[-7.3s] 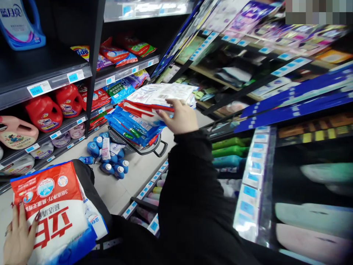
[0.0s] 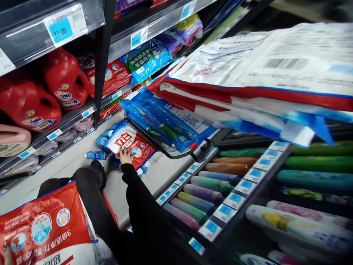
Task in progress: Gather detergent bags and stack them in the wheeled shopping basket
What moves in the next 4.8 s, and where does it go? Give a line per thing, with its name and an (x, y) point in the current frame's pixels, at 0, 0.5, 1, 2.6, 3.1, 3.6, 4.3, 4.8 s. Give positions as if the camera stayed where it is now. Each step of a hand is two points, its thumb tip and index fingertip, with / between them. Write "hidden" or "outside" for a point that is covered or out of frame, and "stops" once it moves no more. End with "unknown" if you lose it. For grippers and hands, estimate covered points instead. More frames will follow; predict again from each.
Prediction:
right hand: (124, 154)/(121, 148) (116, 155)/(121, 144) (96, 199)/(101, 202) unknown

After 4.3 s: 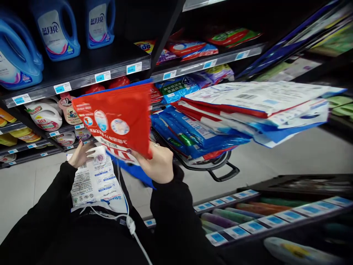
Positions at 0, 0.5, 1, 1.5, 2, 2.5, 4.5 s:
red, white and blue detergent bag: (121, 132) (107, 164) (109, 153) (109, 139) (113, 144) (135, 153) (155, 144)
right hand: (131, 148)/(130, 142) (123, 160)/(118, 162) (136, 142)/(130, 135) (131, 139)/(130, 129) (136, 142)/(136, 131) (160, 169)/(149, 164) (105, 169)/(109, 167)

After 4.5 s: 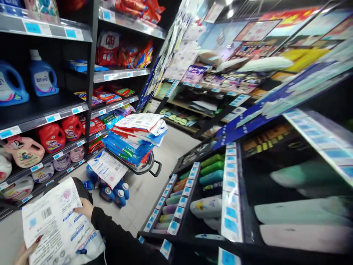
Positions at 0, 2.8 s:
red, white and blue detergent bag: (58, 225) (105, 182)
right hand: (72, 210)/(76, 205) (119, 180)/(122, 177)

